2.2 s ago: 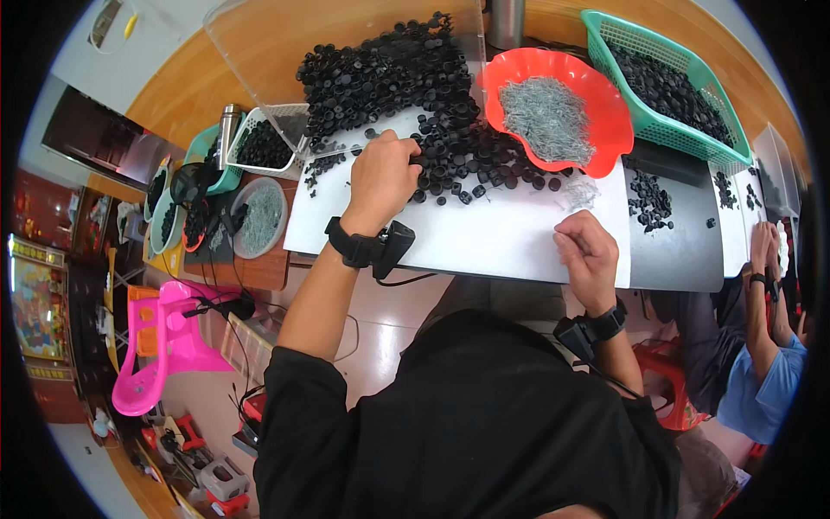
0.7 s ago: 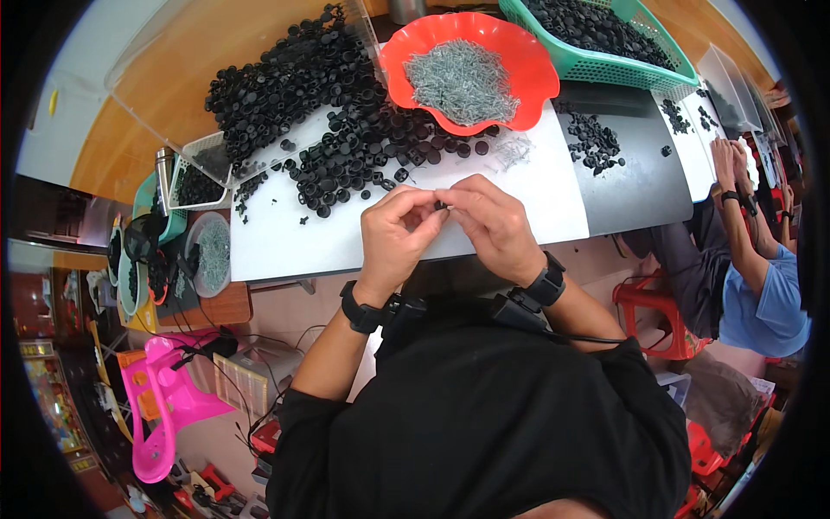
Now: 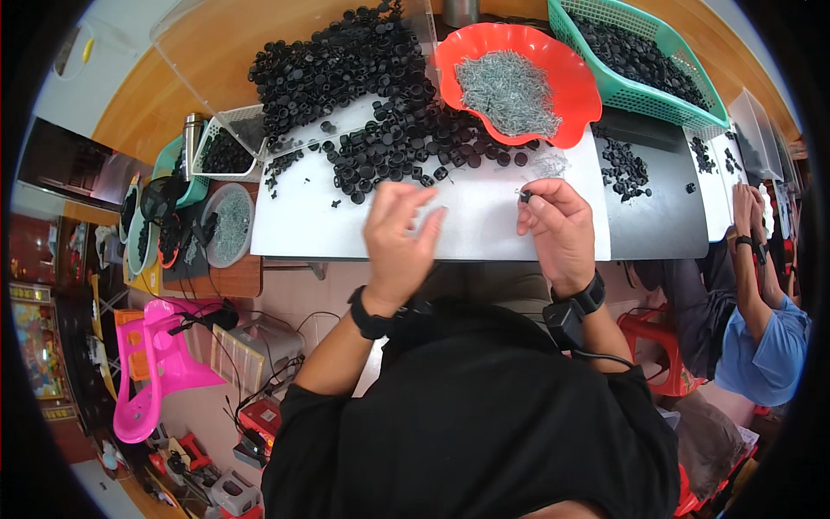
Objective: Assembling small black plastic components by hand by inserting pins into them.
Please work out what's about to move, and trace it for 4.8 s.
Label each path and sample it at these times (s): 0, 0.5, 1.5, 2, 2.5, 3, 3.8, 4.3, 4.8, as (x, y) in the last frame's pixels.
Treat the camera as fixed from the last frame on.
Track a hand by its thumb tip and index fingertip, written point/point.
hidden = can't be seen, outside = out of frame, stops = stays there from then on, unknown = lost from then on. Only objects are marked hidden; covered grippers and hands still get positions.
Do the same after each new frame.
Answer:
small black plastic insert: (525, 196) (512, 205) (491, 204) (481, 207) (482, 207) (482, 210) (474, 202) (479, 198) hidden
round black plastic cap: hidden (438, 177) (461, 201) (466, 205) (470, 204) (477, 209) (470, 201) (475, 197) hidden
thin metal pin: (517, 193) (504, 204) (484, 204) hidden hidden hidden hidden hidden hidden
left hand: (439, 211)/(435, 191) (428, 185)/(429, 173) (454, 207)/(462, 189) (454, 210)/(462, 189) (460, 213)/(468, 188) (474, 217)/(481, 195) (466, 208)/(471, 188) (464, 200)/(468, 183) (453, 197)/(463, 183)
right hand: (533, 200)/(530, 189) (521, 210)/(515, 199) (499, 210)/(496, 200) (489, 213)/(486, 203) (490, 212)/(485, 203) (491, 213)/(488, 208) (481, 202)/(485, 198) (480, 209)/(481, 186) (646, 65)/(648, 49)

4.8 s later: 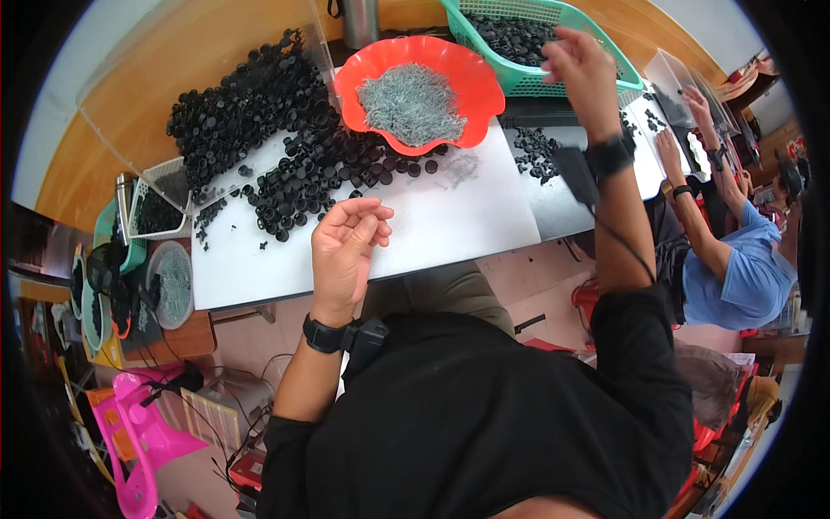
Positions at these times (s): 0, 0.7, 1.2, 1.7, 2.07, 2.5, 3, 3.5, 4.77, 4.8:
round black plastic cap: hidden hidden hidden (379, 219) (400, 211) (400, 210) (400, 212) (401, 212) hidden hidden
left hand: (370, 218)/(378, 202) (352, 254)/(354, 246) (291, 240)/(276, 231) (384, 229)/(377, 211) (407, 223)/(404, 205) (405, 223)/(402, 204) (403, 225)/(402, 202) (405, 226)/(404, 203) (281, 239)/(277, 228) (276, 237)/(271, 225)
right hand: (545, 48)/(545, 32) (467, 186)/(471, 187) (475, 181)/(478, 180) (457, 191)/(461, 181) (464, 192)/(459, 181) (460, 186)/(461, 182) (454, 191)/(452, 179) (429, 208)/(430, 199) (435, 213)/(440, 207) (435, 214)/(440, 208)

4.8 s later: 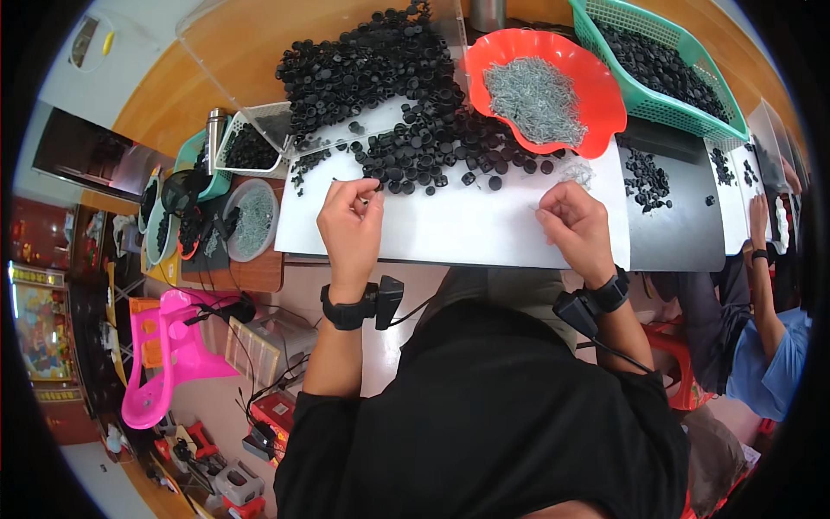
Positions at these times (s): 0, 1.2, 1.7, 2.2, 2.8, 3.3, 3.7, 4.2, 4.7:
thin metal pin: (534, 209) hidden hidden hidden (536, 206) (519, 215) (502, 220) (508, 216) (514, 212)
round black plastic cap: hidden hidden hidden (387, 152) (445, 197) (441, 200) (437, 202) (437, 202) (460, 204)
small black plastic insert: hidden hidden hidden hidden hidden (473, 209) (493, 216) (507, 216) (523, 216)
left hand: (378, 197)/(376, 185) (392, 183)/(379, 172) (389, 170)/(382, 161) (373, 153)/(388, 140) (441, 200)/(442, 191) (474, 217)/(476, 204) (489, 224)/(496, 211) (495, 234)/(500, 221) (468, 227)/(460, 196)
right hand: (540, 214)/(546, 210) (543, 216)/(548, 209) (543, 215)/(547, 209) (543, 213)/(547, 207) (542, 212)/(544, 207) (530, 219)/(531, 212) (508, 225)/(510, 220) (506, 222)/(513, 220) (533, 219)/(526, 205)

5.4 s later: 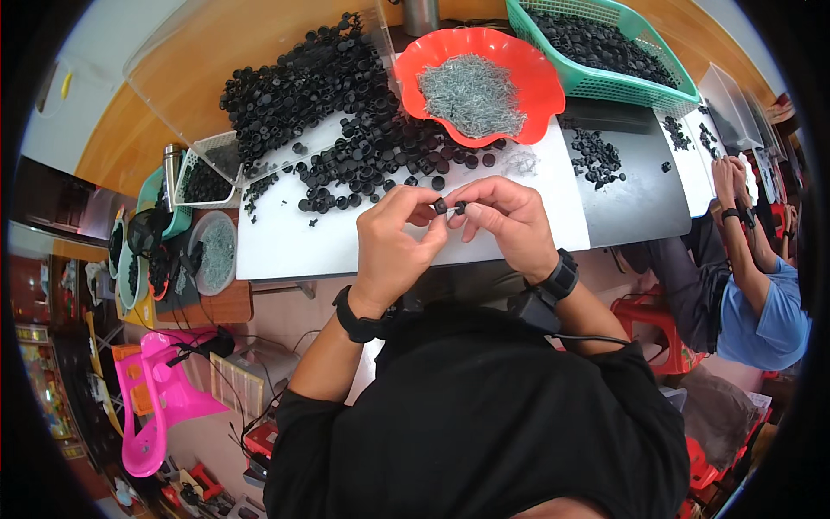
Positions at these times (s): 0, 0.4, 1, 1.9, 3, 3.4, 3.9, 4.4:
thin metal pin: (451, 208) (466, 197) hidden hidden hidden hidden hidden hidden
small black plastic insert: (460, 206) (477, 198) (465, 202) (456, 205) (442, 199) (440, 198) hidden hidden
left hand: (437, 216)/(437, 196) (446, 212)/(445, 185) (438, 212)/(444, 189) (446, 214)/(452, 190) (438, 209)/(442, 186) (432, 205)/(436, 185) (427, 198)/(442, 184) (410, 199)/(423, 183)
right hand: (469, 209)/(456, 200) (489, 200)/(479, 192) (474, 205)/(470, 196) (465, 207)/(462, 203) (447, 199)/(454, 198) (448, 203)/(447, 180) (618, 27)/(614, 20) (520, 191)/(511, 180)

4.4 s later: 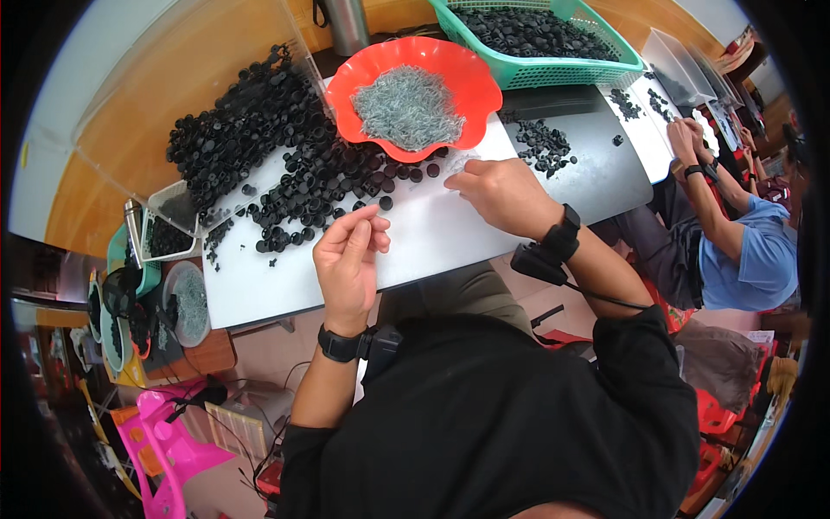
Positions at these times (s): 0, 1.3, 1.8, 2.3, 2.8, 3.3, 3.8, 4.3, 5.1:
thin metal pin: hidden hidden (439, 179) (434, 192) (429, 186) (432, 191) (436, 195) (439, 200) (409, 226)
small black plastic insert: hidden hidden hidden hidden hidden hidden hidden (348, 217) (402, 229)
left hand: (361, 225)/(372, 207) (310, 254)/(315, 241) (409, 223)/(404, 199) (428, 197)/(428, 193) (426, 193)/(427, 195) (320, 210)/(318, 202) (280, 216)/(271, 214) (352, 225)/(344, 213) (407, 236)/(402, 224)
right hand: (472, 196)/(461, 187) (459, 186)/(459, 184) (450, 184)/(444, 179) (443, 193)/(438, 190) (437, 190)/(435, 187) (459, 189)/(458, 188) (456, 194)/(455, 190) (446, 203)/(446, 199) (421, 225)/(421, 222)

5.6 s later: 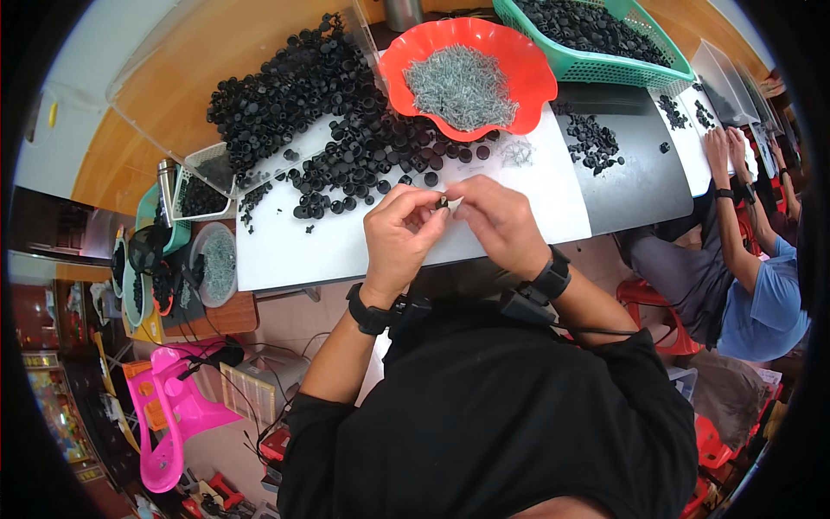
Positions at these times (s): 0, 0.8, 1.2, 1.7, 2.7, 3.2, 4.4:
thin metal pin: (450, 200) (464, 198) (471, 196) (452, 191) hidden hidden hidden
small black plastic insert: (442, 201) (477, 209) (479, 198) (462, 191) (448, 197) stops
round black plastic cap: hidden hidden hidden (416, 184) (430, 197) (439, 198) (441, 197)
left hand: (444, 214)/(443, 199) (469, 213)/(468, 202) (420, 202)/(411, 173) (406, 195)/(405, 185) (420, 203)/(430, 182) (428, 204)/(435, 184) (429, 204)/(439, 184)
right hand: (465, 207)/(456, 192) (486, 212)/(481, 201) (486, 203)/(482, 190) (470, 196)/(461, 182) (456, 207)/(454, 196) stops

